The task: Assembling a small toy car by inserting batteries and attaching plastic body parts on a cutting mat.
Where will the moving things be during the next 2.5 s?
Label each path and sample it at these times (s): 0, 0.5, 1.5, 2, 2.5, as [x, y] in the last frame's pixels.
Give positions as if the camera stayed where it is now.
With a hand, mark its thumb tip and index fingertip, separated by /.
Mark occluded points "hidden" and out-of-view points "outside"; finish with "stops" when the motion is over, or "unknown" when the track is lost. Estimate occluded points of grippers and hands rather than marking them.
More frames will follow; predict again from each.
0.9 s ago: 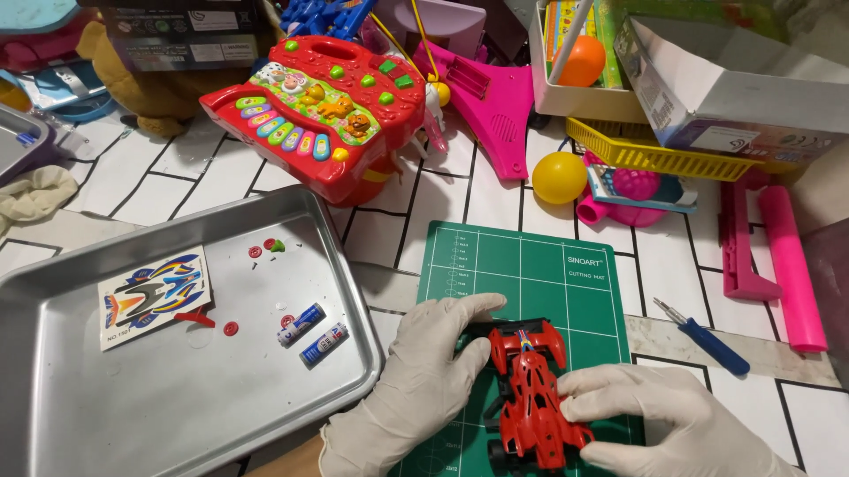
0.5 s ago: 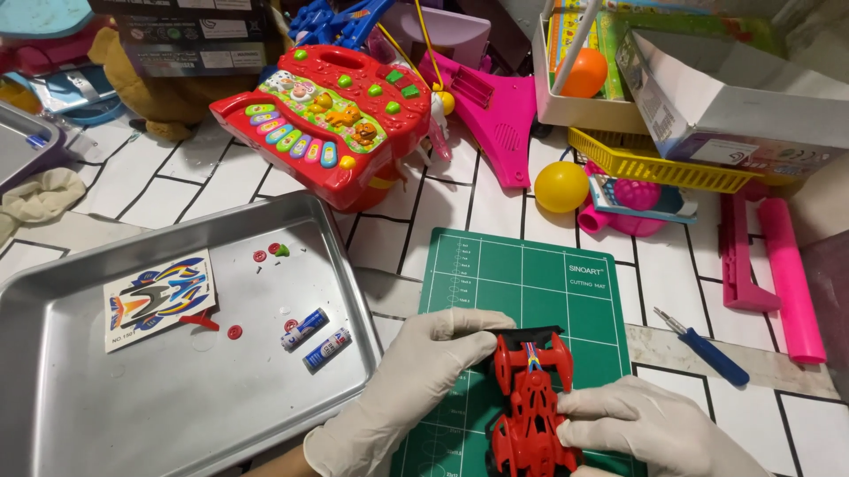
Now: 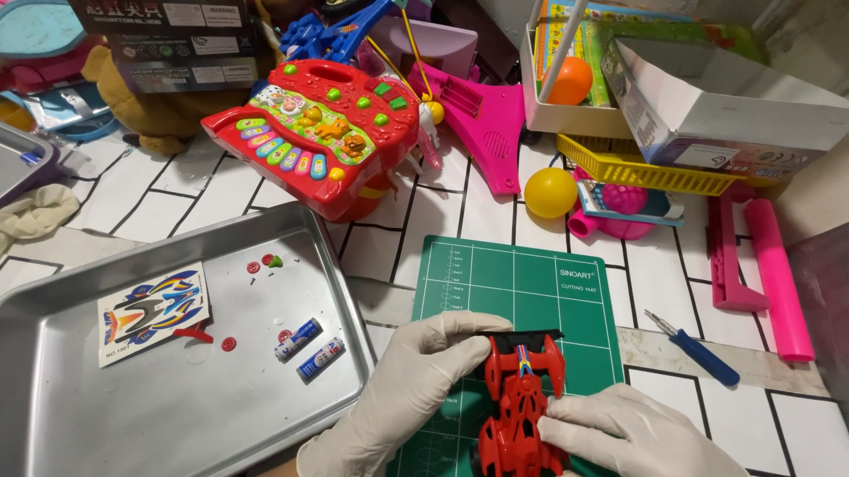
left hand: [487, 341]/[508, 330] [486, 339]/[511, 333] [481, 340]/[501, 320] [473, 352]/[502, 325] [483, 343]/[502, 322]
right hand: outside/[544, 425] [559, 467]/[538, 418] [581, 426]/[557, 397] [578, 425]/[560, 403] [581, 431]/[568, 396]

